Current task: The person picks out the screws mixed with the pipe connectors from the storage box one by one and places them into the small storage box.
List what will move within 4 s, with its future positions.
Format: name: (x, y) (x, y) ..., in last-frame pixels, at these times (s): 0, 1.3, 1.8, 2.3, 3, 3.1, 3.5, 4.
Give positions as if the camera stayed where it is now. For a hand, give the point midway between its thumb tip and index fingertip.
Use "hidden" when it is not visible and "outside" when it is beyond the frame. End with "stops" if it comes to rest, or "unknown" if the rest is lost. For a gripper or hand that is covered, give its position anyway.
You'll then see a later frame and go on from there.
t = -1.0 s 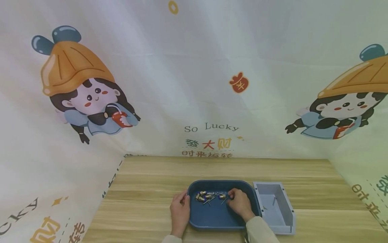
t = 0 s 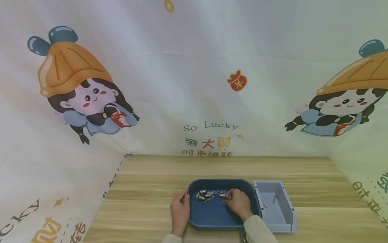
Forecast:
thin metal screw: hidden (224, 193) (230, 193) (237, 191) (259, 191) (260, 192) (263, 193) (263, 201)
right hand: (220, 194) (221, 191) (228, 188) (234, 187) (254, 187) (256, 188) (258, 190) (258, 196)

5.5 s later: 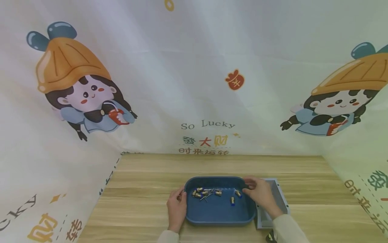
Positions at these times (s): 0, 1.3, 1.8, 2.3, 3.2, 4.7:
thin metal screw: hidden hidden hidden hidden (216, 195) (260, 189)
right hand: (236, 180) (217, 185) (216, 186) (215, 188) (214, 189) (255, 186)

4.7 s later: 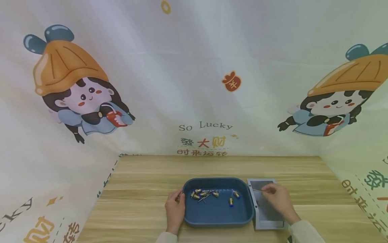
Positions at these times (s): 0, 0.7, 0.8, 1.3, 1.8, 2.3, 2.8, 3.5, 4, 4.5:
right hand: (253, 187) (251, 191) (251, 192) (251, 196) (250, 198) (250, 188) (236, 177) (212, 180) (204, 186) (203, 189)

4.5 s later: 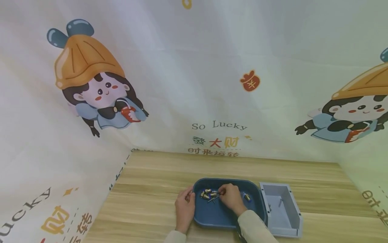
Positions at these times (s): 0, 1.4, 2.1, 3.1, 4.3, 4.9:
thin metal screw: hidden (218, 197) (239, 192) (270, 193) hidden hidden
right hand: (213, 189) (218, 192) (236, 188) (265, 190) (263, 199) (262, 199)

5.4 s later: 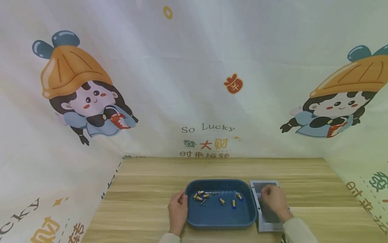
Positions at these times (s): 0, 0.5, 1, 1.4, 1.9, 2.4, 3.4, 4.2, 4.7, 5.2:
right hand: (254, 188) (248, 182) (237, 182) (231, 183) (225, 185) (219, 187) (213, 187) (211, 191) stops

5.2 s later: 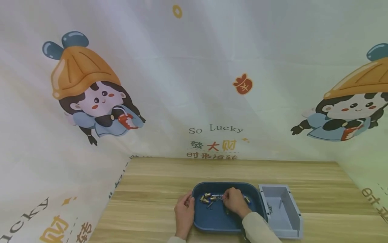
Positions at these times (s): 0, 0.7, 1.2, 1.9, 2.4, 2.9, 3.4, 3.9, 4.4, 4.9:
thin metal screw: (221, 196) (225, 194) (236, 190) (256, 189) (266, 191) (267, 198) hidden hidden hidden hidden
right hand: (218, 195) (222, 191) (233, 189) (251, 187) (260, 189) (261, 193) (260, 198) (260, 199) (260, 197) (260, 189)

